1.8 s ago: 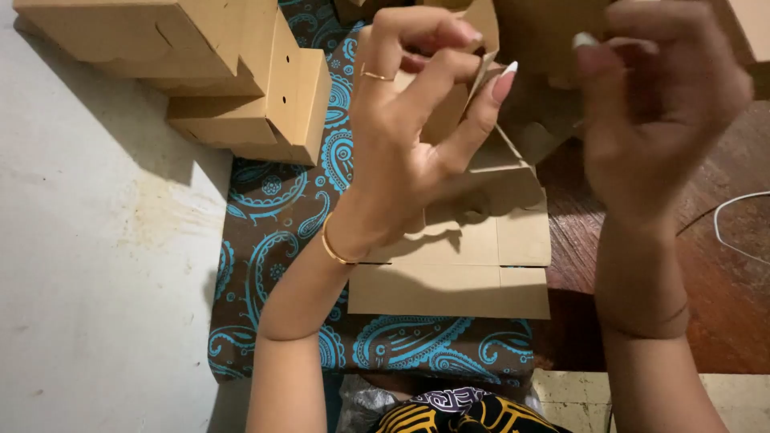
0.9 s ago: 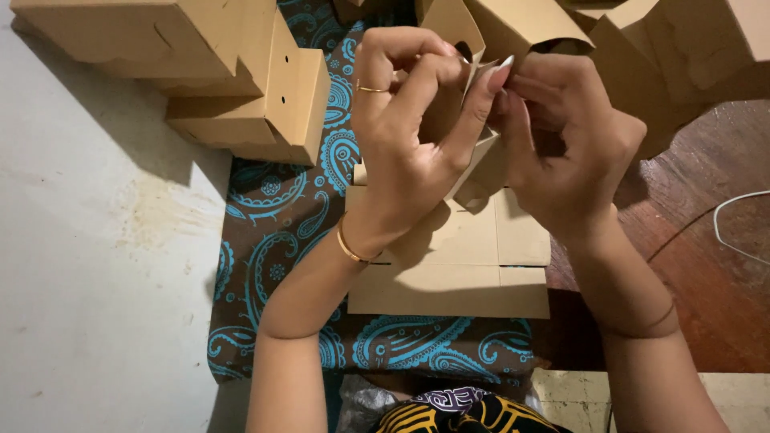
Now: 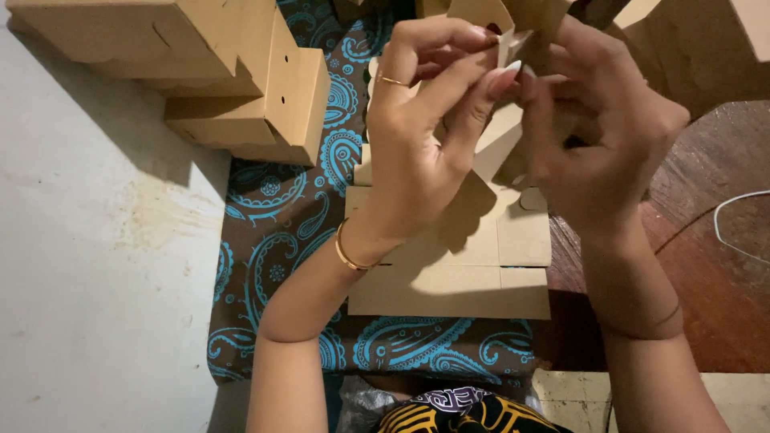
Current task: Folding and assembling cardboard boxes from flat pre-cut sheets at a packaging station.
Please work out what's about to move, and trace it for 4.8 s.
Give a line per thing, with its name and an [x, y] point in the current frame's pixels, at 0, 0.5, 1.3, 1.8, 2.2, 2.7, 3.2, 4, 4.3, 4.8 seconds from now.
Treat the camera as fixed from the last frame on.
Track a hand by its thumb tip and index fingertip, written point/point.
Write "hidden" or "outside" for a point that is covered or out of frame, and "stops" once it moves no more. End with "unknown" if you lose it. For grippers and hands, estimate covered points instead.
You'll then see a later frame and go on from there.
brown cardboard box with scalloped lid: [505, 84] [499, 90] [490, 103] [483, 102] [484, 102] [484, 102] [486, 103] [483, 102] stops
left hand: [502, 75]/[506, 59] [514, 84]/[516, 53] [511, 82]/[504, 65] [515, 78]/[507, 58] [513, 78]/[507, 56] [515, 80]/[512, 61] [505, 72]/[510, 59] [518, 79]/[508, 64] [508, 71]/[503, 69] [514, 76]/[497, 73]
right hand: [535, 65]/[546, 24] [536, 63]/[545, 29] [513, 75]/[535, 39] [512, 79]/[527, 38] [517, 79]/[528, 39] [523, 76]/[529, 44] [521, 72]/[532, 41] [520, 77]/[532, 44] [516, 78]/[525, 41] [517, 84]/[521, 44]

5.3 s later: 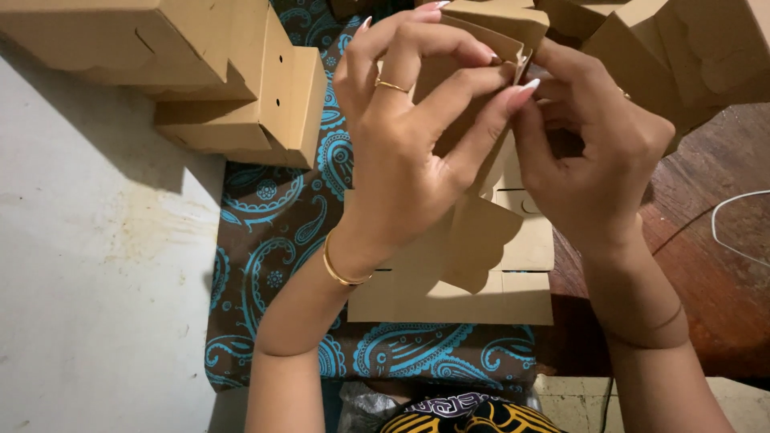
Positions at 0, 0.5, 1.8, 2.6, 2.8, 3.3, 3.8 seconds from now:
brown cardboard box with scalloped lid: [484, 108] [488, 108] [500, 102] [508, 79] [508, 85] [502, 91] [496, 104]
left hand: [520, 88]/[511, 77] [534, 98]/[515, 98] [505, 90]/[481, 103] [512, 85]/[510, 71] [521, 93]/[506, 76] [514, 85]/[492, 78] [528, 98]/[504, 86]
right hand: [528, 84]/[533, 53] [558, 71]/[541, 71] [526, 87]/[536, 79] [539, 70]/[561, 41] [536, 72]/[550, 43] [528, 78]/[539, 57] [527, 84]/[545, 81]

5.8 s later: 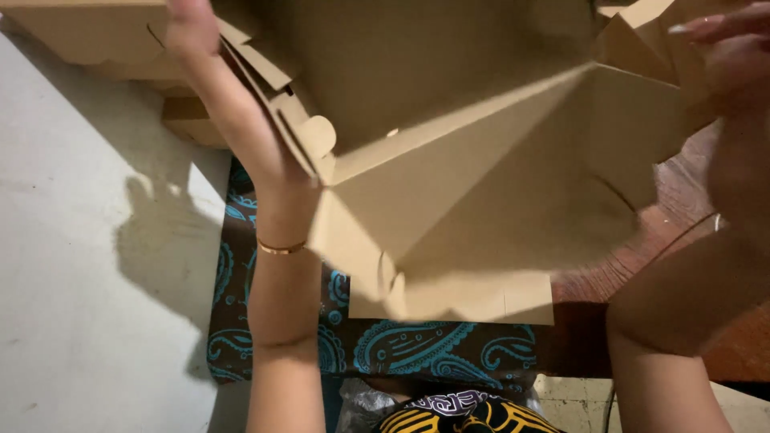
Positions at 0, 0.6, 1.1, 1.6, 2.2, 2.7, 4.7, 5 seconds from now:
brown cardboard box with scalloped lid: [457, 126] [541, 113] [527, 96] [506, 91] [504, 91] [477, 122] hidden hidden
left hand: [181, 35]/outside [420, 64]/outside [364, 58]/[445, 17] [397, 131]/[380, 55] [407, 102]/[388, 1] [404, 147]/outside [181, 62]/[98, 12] [303, 88]/[268, 18]

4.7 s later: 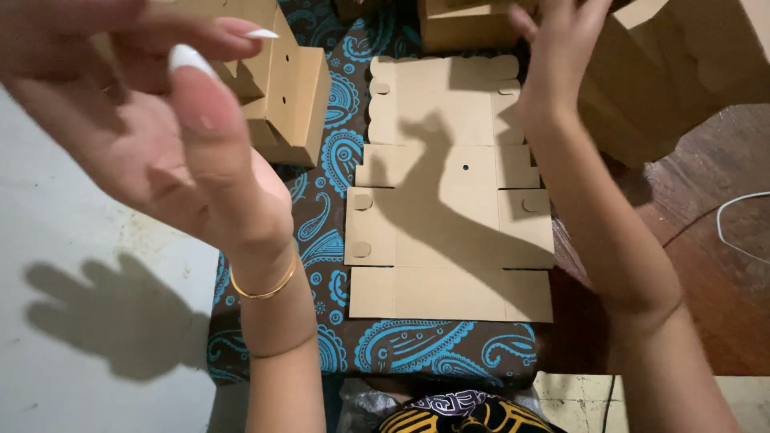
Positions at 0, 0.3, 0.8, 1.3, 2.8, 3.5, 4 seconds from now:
pre-cut cardboard box sheet: [449, 186] [449, 186] [449, 186] [449, 186] [450, 150] [447, 154] [452, 163]
left hand: [193, 68]/[114, 19] [311, 93]/[277, 26] [459, 336]/[462, 219] [443, 328]/[461, 237] [449, 316]/[453, 237] [427, 276]/[427, 273] [408, 229]/[412, 210]
right hand: outside [425, 336]/[411, 241] [445, 330]/[439, 259] [448, 321]/[440, 257] [470, 308]/[462, 265] [509, 285]/[472, 263] [506, 224]/[507, 212]

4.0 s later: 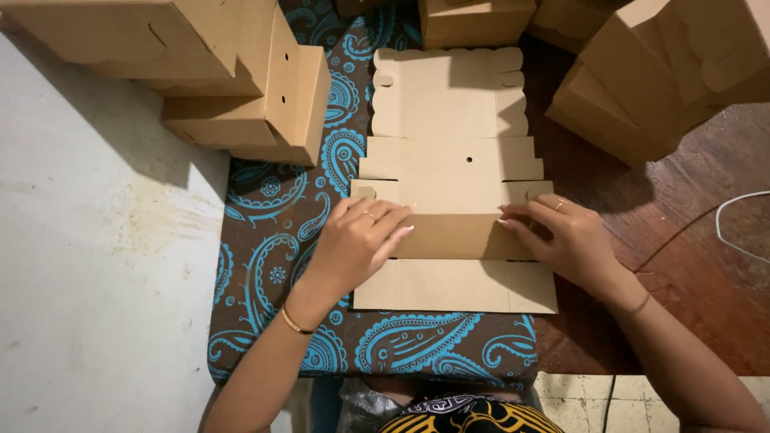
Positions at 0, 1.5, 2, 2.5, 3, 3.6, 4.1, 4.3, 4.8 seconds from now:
left hand: [408, 229]/[412, 211] [428, 263]/[437, 214] [427, 251]/[422, 244] [414, 233]/[409, 225] [360, 223]/[374, 204] [402, 236]/[363, 189] [406, 229]/[431, 206] [413, 238]/[426, 234] [377, 227]/[411, 215]
right hand: [506, 224]/[507, 212] [480, 262]/[479, 212] [508, 254]/[507, 249] [570, 208]/[565, 216] [596, 211]/[586, 210] [520, 251]/[563, 217] [510, 258]/[531, 198] [512, 241]/[512, 219] [553, 229]/[529, 218]

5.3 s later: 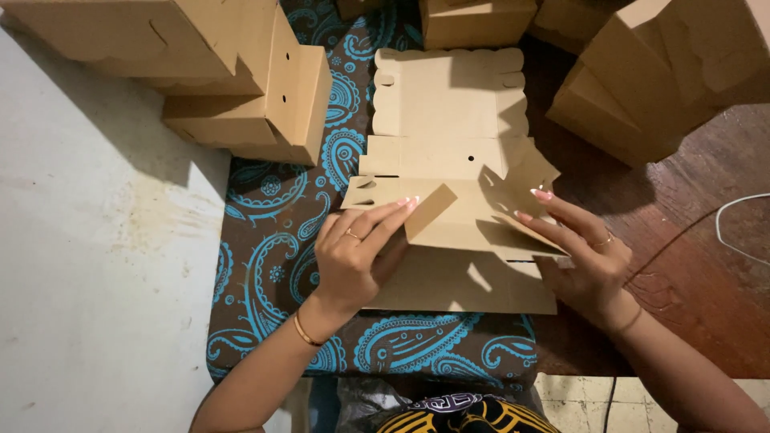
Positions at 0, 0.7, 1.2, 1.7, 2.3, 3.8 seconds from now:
left hand: [402, 224]/[412, 203] [373, 213]/[354, 168] [365, 198]/[343, 170] [413, 227]/[437, 204] [418, 240]/[439, 232] [416, 227]/[380, 176]
right hand: [548, 233]/[524, 218] [517, 246]/[521, 237] [497, 255]/[494, 251] [500, 257]/[498, 244] [501, 257]/[499, 246] [537, 200]/[517, 178]

